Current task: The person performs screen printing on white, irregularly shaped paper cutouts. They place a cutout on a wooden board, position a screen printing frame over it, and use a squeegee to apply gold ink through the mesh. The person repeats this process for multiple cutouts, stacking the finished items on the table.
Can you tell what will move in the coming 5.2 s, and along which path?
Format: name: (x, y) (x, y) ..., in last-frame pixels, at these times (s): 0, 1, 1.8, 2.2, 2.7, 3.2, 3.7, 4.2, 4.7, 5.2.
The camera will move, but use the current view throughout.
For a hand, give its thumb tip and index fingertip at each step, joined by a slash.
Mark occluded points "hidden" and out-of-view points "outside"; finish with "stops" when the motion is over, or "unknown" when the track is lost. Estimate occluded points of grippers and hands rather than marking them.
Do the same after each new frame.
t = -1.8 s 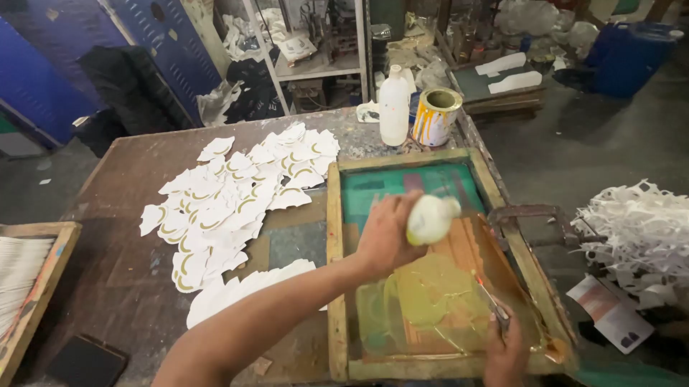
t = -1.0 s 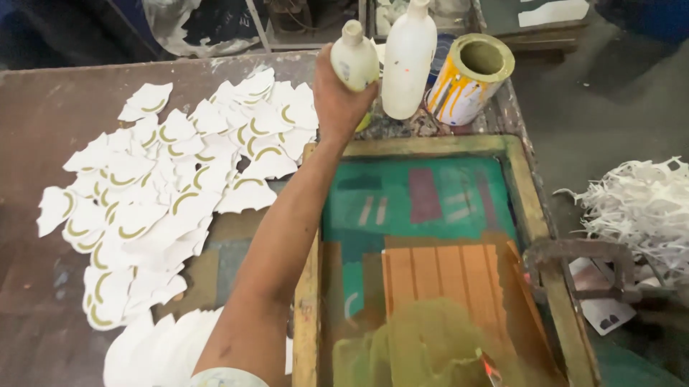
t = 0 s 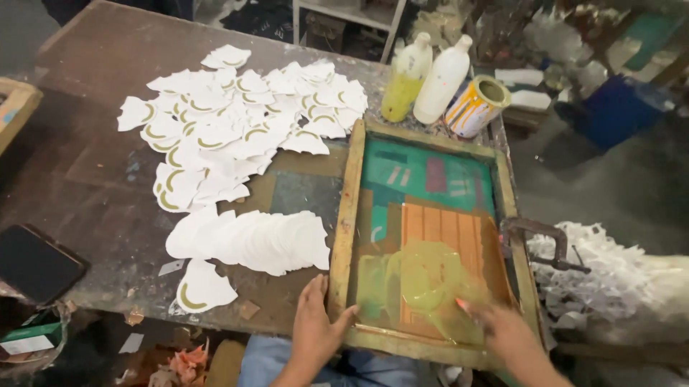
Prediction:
wooden screen printing frame: (431, 245) (428, 257) (426, 255) (428, 260) stops
small squeegee with orange tip: (474, 316) (483, 276) (450, 299) (435, 268) (427, 263) (428, 274) (413, 268) (421, 347) (474, 347) (449, 316)
left hand: (352, 308)/(317, 275) (345, 309)/(328, 286) stops
right hand: (488, 330)/(467, 304) (482, 272)/(490, 292) (458, 318)/(450, 297) (439, 277)/(439, 273) (427, 268)/(430, 266) (429, 264)/(427, 283) (405, 257)/(409, 274) (460, 365)/(419, 355) (494, 373)/(472, 341) (463, 330)/(452, 310)

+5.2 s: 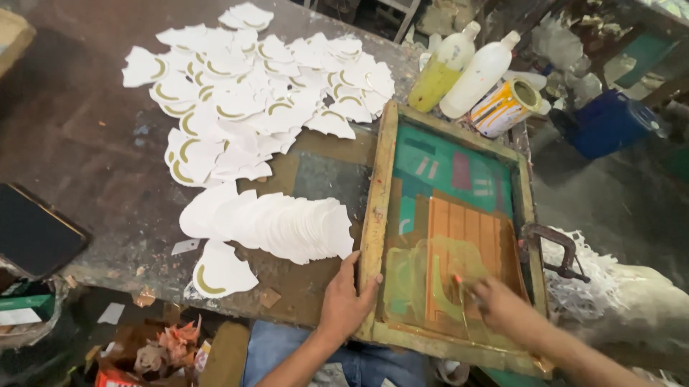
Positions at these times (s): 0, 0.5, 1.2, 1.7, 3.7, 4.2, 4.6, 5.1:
wooden screen printing frame: (452, 239) (450, 235) (449, 240) (452, 245) hidden hidden hidden (511, 231)
small squeegee with orange tip: (466, 292) (459, 276) (448, 288) (437, 271) hidden hidden hidden (546, 310)
white paper cutout: hidden hidden hidden hidden (410, 263) (419, 270) (417, 265) (442, 273)
left hand: (377, 276)/(358, 251) (377, 276)/(355, 249) (372, 276)/(354, 252) (368, 279)/(349, 255) (436, 329)/(431, 278) (438, 335)/(436, 296) (424, 304)/(430, 296) (446, 293)/(442, 266)
right hand: (478, 307)/(469, 288) (462, 290)/(455, 275) (445, 277)/(447, 297) (435, 261)/(439, 277) unknown

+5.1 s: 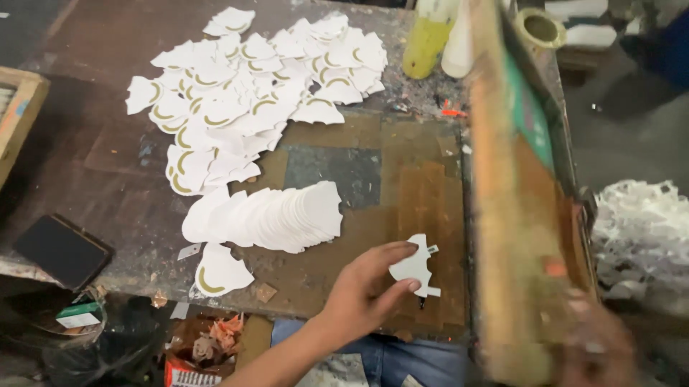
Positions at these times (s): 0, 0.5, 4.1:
wooden screen printing frame: (522, 204) (454, 229) (557, 212)
small squeegee with orange tip: (571, 296) (438, 322) (629, 326)
left hand: (417, 286)/(413, 257) (354, 290)/(335, 260) (435, 365)/(430, 298)
right hand: (571, 325)/(578, 305) (454, 346)/(440, 315) (650, 325)/(632, 310)

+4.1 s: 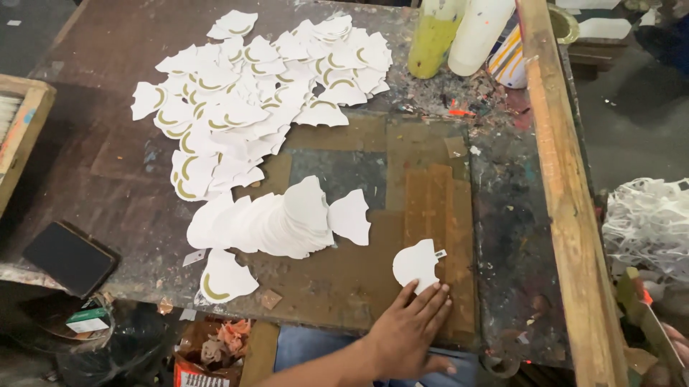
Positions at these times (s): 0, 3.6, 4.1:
wooden screen printing frame: (573, 204) (563, 204) (553, 204)
small squeegee with orange tip: (652, 320) (645, 330) (623, 320)
white paper cutout: (350, 217) (416, 264) (417, 260)
left hand: (453, 368)/(445, 300) (452, 361)/(442, 292) (443, 336)/(435, 282)
right hand: (674, 320)/(655, 304) (686, 333)/(663, 315) (625, 342)/(636, 323)

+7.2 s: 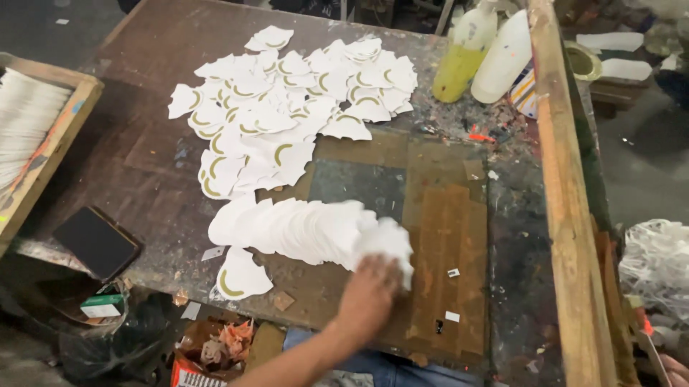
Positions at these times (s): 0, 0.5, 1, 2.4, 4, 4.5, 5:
wooden screen printing frame: hidden (572, 212) hidden (570, 226) (560, 204) hidden hidden
small squeegee with orange tip: hidden (648, 344) hidden (642, 352) (626, 342) hidden hidden
white paper cutout: (388, 247) (411, 262) (432, 278) (433, 276) (428, 302) (353, 136) (347, 124)
left hand: (394, 295)/(397, 268) (443, 327)/(430, 272) (461, 379)/(456, 310) (450, 372)/(452, 311) (426, 269)/(424, 253) (365, 222)/(352, 202) (444, 350)/(428, 294)

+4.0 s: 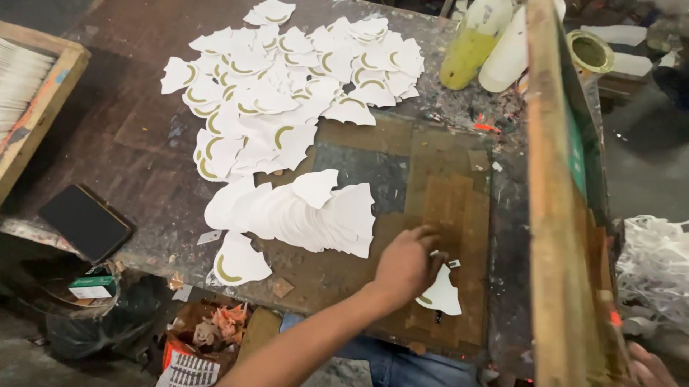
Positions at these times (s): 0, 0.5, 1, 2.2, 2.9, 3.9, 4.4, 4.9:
wooden screen printing frame: (568, 204) hidden hidden (584, 225) (580, 232) (584, 230) (583, 227) (534, 227)
small squeegee with orange tip: (620, 342) hidden hidden (647, 357) (638, 357) (640, 354) (644, 347) (492, 312)
white paper cutout: (439, 292) (373, 118) (367, 105) stops
white paper cutout: hidden hidden (425, 261) (452, 259) (454, 265) (450, 268) (448, 260) hidden
left hand: (444, 259)/(443, 243) (386, 207)/(374, 185) (456, 341)/(442, 284) (463, 288)/(461, 256) (468, 300)/(466, 263) (469, 362)/(467, 303) (466, 349)/(464, 289) (425, 288)/(419, 246)

